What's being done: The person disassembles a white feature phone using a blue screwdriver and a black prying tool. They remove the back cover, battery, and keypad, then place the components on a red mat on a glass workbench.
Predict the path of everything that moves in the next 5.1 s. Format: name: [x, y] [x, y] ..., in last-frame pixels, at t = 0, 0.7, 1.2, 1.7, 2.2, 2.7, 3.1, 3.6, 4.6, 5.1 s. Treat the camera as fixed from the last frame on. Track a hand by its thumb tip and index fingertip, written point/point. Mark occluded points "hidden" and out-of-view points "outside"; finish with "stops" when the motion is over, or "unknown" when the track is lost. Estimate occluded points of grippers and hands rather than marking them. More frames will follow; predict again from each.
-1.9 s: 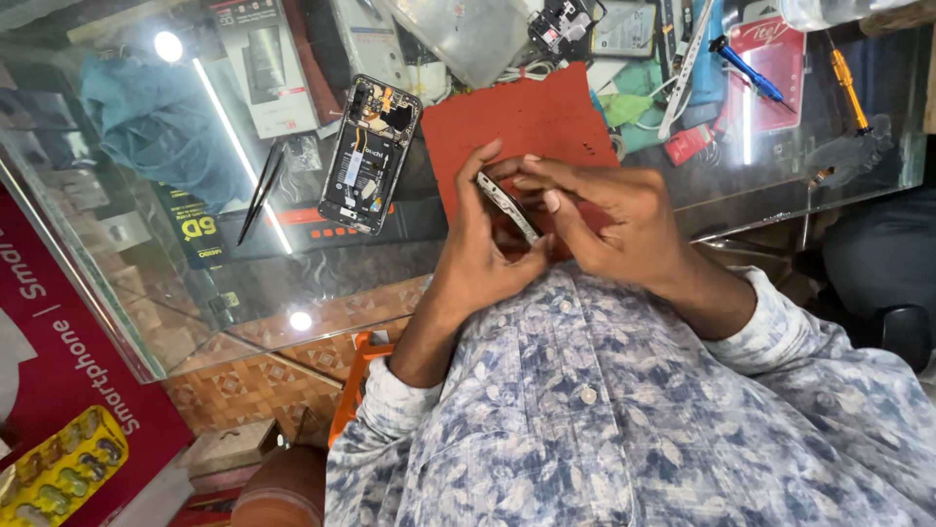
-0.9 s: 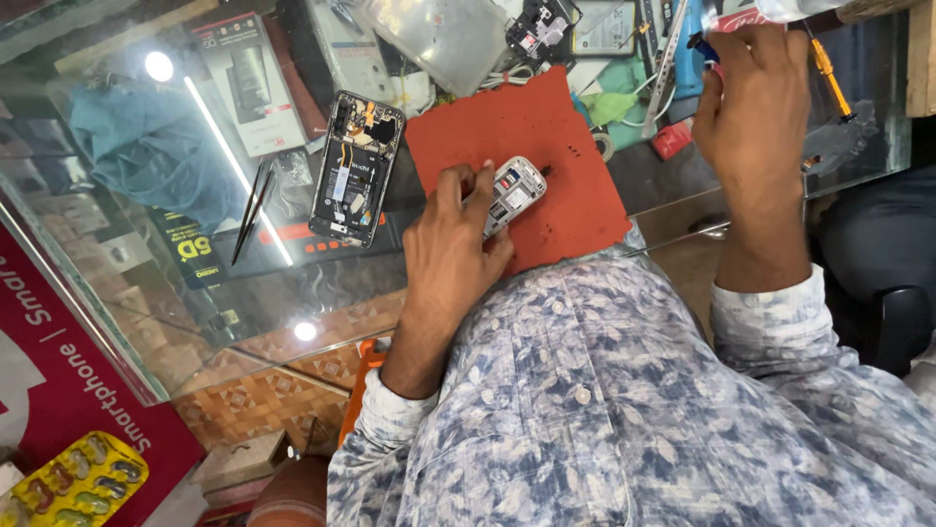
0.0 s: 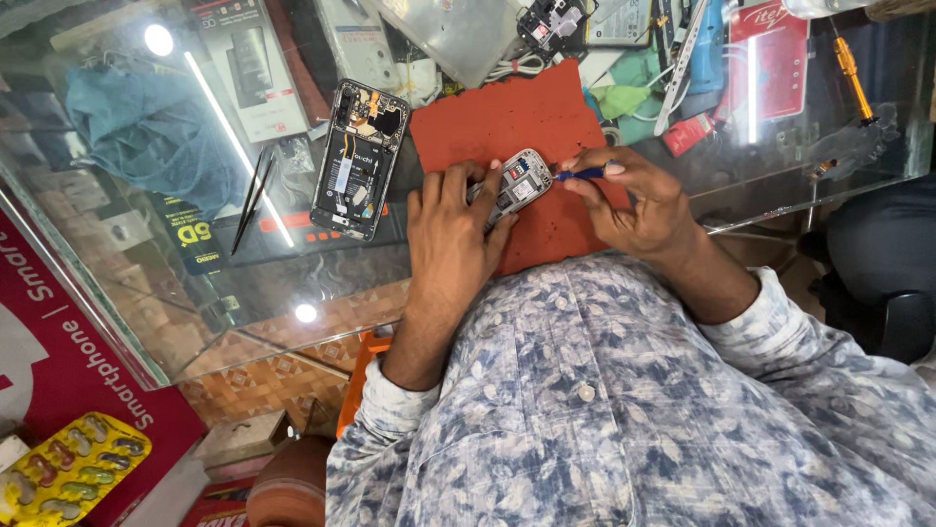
blue screwdriver: [579, 174] [562, 180] [560, 181] [568, 178] [577, 173] [585, 176] [597, 171] [604, 164] [579, 233] [579, 233]
left hand: [511, 221]/[496, 165] [513, 219]/[498, 164] [511, 217]/[497, 163] [510, 214]/[497, 160] [509, 213]/[498, 159] [511, 212]/[500, 156] [514, 214]/[502, 160] [513, 214]/[503, 160] [526, 202]/[494, 161] [531, 198]/[499, 175]
right hand: [575, 186]/[609, 162] [558, 190]/[569, 182] [562, 187]/[568, 182] [558, 186]/[566, 179] [563, 184]/[565, 176] [568, 200]/[576, 189] [556, 200]/[577, 183] [568, 193]/[583, 158] [559, 179]/[565, 165] [550, 189]/[557, 176]

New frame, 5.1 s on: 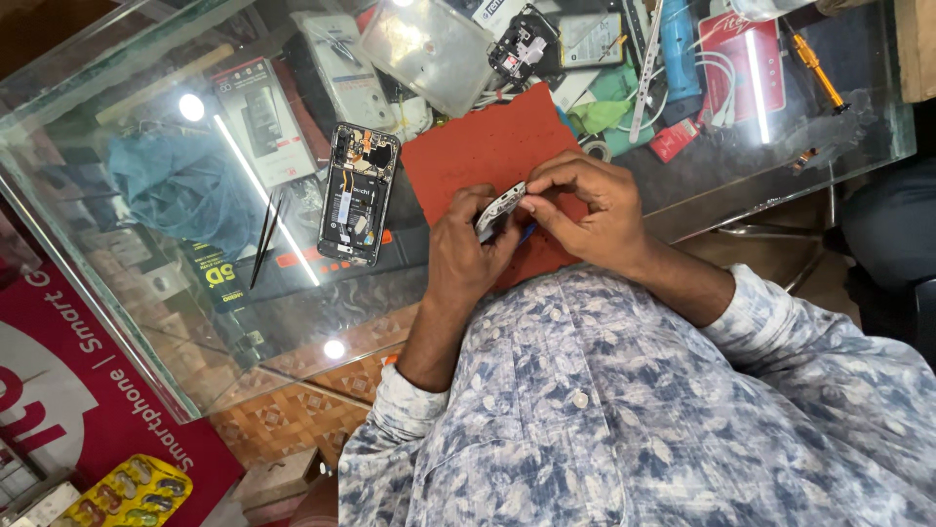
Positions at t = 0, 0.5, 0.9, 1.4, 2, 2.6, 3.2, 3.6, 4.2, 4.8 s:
white feature phone: [499, 212] [495, 202] [485, 207] [492, 207] [430, 202] [429, 205] [421, 200] [382, 202] [391, 220] [455, 211]
blue screwdriver: [528, 233] [528, 233] [528, 233] [528, 233] [528, 233] [528, 233] [528, 233] [528, 233] [508, 223] [703, 75]
black phone front cover with keypad: hidden [503, 196] [492, 203] [499, 203] hidden hidden hidden hidden [393, 215] [456, 205]
left hand: [516, 212]/[480, 194] [495, 222]/[490, 182] [486, 223]/[490, 188] [479, 220]/[482, 189] [436, 198]/[429, 175] [458, 199]/[429, 169] [449, 198]/[407, 155] [405, 211]/[368, 157] [402, 214]/[349, 173] [472, 211]/[421, 165]
right hand: [530, 202]/[535, 189] [530, 188]/[530, 170] [510, 259]/[512, 149] [524, 241]/[533, 120] [529, 261]/[511, 242] [536, 209]/[541, 199] [564, 161]/[564, 154] [642, 100]/[638, 86] [550, 214]/[549, 205] [548, 207]/[537, 181]

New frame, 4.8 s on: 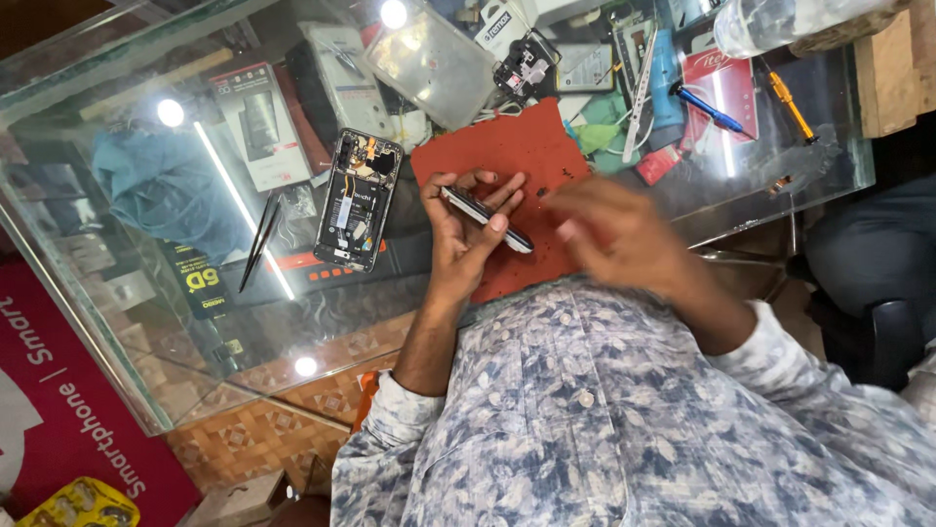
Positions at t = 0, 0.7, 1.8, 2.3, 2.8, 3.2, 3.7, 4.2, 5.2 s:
white feature phone: [486, 220] [497, 221] [508, 219] [510, 227] [511, 217] [513, 218] [511, 222] [510, 223] [453, 234]
black phone front cover with keypad: [487, 214] [499, 217] hidden hidden hidden hidden [515, 217] [514, 217] hidden
left hand: [502, 220]/[456, 174] [526, 242]/[477, 181] [547, 242]/[489, 172] [555, 252]/[494, 176] [553, 252]/[496, 176] [556, 249]/[498, 177] [539, 243]/[492, 175] [540, 242]/[492, 168] [487, 260]/[423, 176]
right hand: [575, 219]/[566, 194] [540, 254]/[519, 228] [534, 233]/[501, 186] [524, 245]/[496, 201] [525, 232]/[500, 199] [521, 228]/[501, 196] [720, 385]/[767, 371] outside/[848, 522] [562, 222]/[561, 209]

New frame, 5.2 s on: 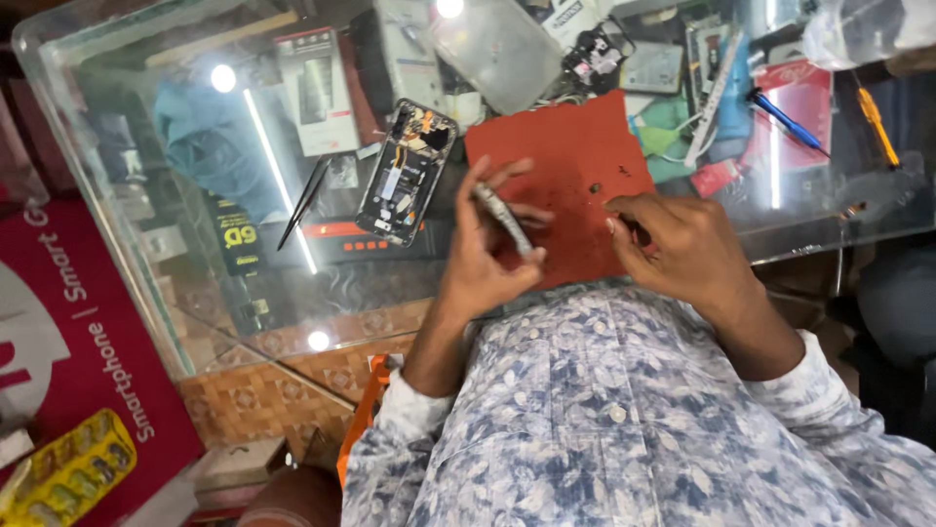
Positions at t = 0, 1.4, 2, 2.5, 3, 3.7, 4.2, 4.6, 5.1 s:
white feature phone: [505, 220] [546, 258] [553, 208] [546, 201] [546, 201] [546, 198] [540, 195] [545, 195] [530, 206]
black prying tool: hidden [600, 246] [714, 196] [666, 207] [644, 193] [639, 201] [686, 173] [690, 122] [675, 147]
black phone front cover with keypad: hidden [554, 259] [555, 201] [548, 194] [547, 194] [547, 193] hidden hidden hidden
left hand: [534, 250]/[484, 158] [533, 303]/[581, 257] [581, 232]/[531, 151] [587, 221]/[533, 172] [588, 218]/[534, 175] [591, 217]/[525, 173] [571, 221]/[511, 139] [570, 222]/[509, 143] [531, 236]/[515, 166]
right hand: [617, 222]/[618, 209] [603, 244]/[584, 218] [630, 213]/[651, 191] [600, 214]/[617, 201] [593, 208]/[607, 197] [593, 214]/[613, 205] [621, 183]/[634, 175] [655, 176]/[676, 155] [780, 147]/[795, 120]

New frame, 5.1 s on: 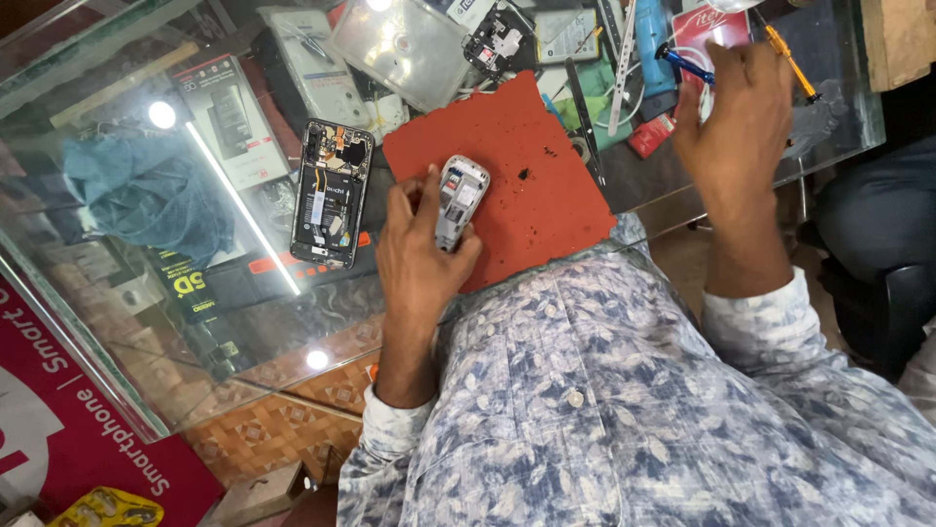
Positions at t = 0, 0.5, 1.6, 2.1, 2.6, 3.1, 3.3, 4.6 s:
white feature phone: [458, 202] [487, 207] [496, 200] stops
blue screwdriver: [693, 67] [675, 80] [504, 221] [496, 234] [496, 226] [496, 214] [501, 229] [562, 153]
left hand: [467, 232]/[433, 166] [488, 237]/[465, 175] [496, 228]/[463, 174] [495, 230]/[466, 178] [491, 234]/[464, 179] [488, 229]/[462, 178] [487, 233]/[465, 179] [492, 230]/[478, 194]
right hand: [693, 92]/[702, 63] [659, 97]/[682, 73] [512, 235]/[521, 214] [523, 245]/[500, 247] [513, 234]/[503, 230] [508, 224]/[498, 221] [515, 243]/[507, 238] [551, 169]/[584, 116]

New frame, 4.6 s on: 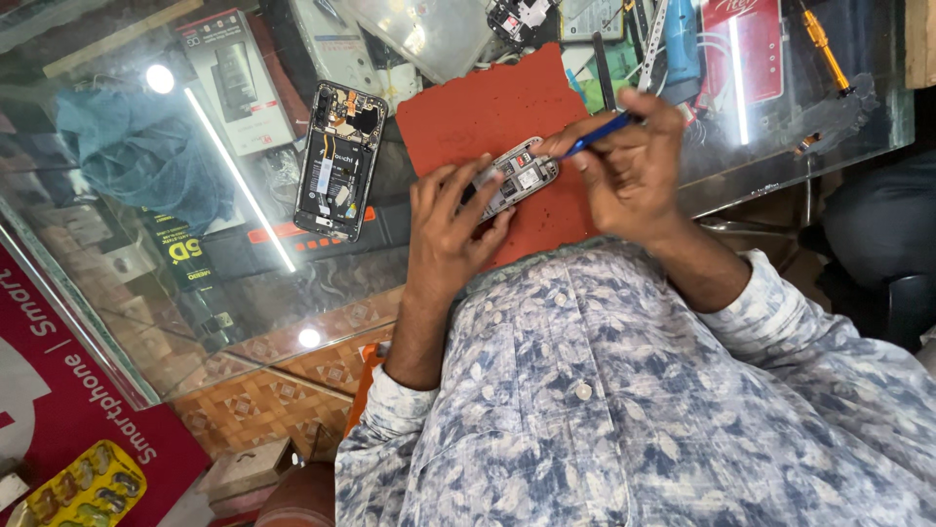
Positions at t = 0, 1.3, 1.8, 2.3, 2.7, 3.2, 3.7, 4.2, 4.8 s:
white feature phone: [513, 177] [498, 180] [490, 181] [464, 175] [504, 196] [503, 193] [501, 210] [503, 214] [504, 185]
blue screwdriver: [597, 135] [546, 190] [548, 190] [607, 132] [762, 73] [727, 58] [606, 173] [605, 136] [622, 157]
black phone front cover with keypad: hidden [507, 179] [513, 170] [588, 113] [745, 52] stops
left hand: [506, 214]/[496, 176] [510, 205]/[478, 131] [498, 196]/[465, 129] [461, 182]/[465, 151] [500, 214]/[495, 148] [526, 210]/[505, 166] [537, 195]/[521, 185] [541, 202]/[530, 189] [541, 197]/[512, 145]
right hand: [575, 153]/[619, 98] [519, 230]/[511, 154] [538, 202]/[520, 145] [590, 143]/[593, 104] [736, 79]/[757, 37] [717, 78]/[719, 70] [578, 179]/[604, 159] [589, 147]/[603, 130] [598, 163]/[618, 145]

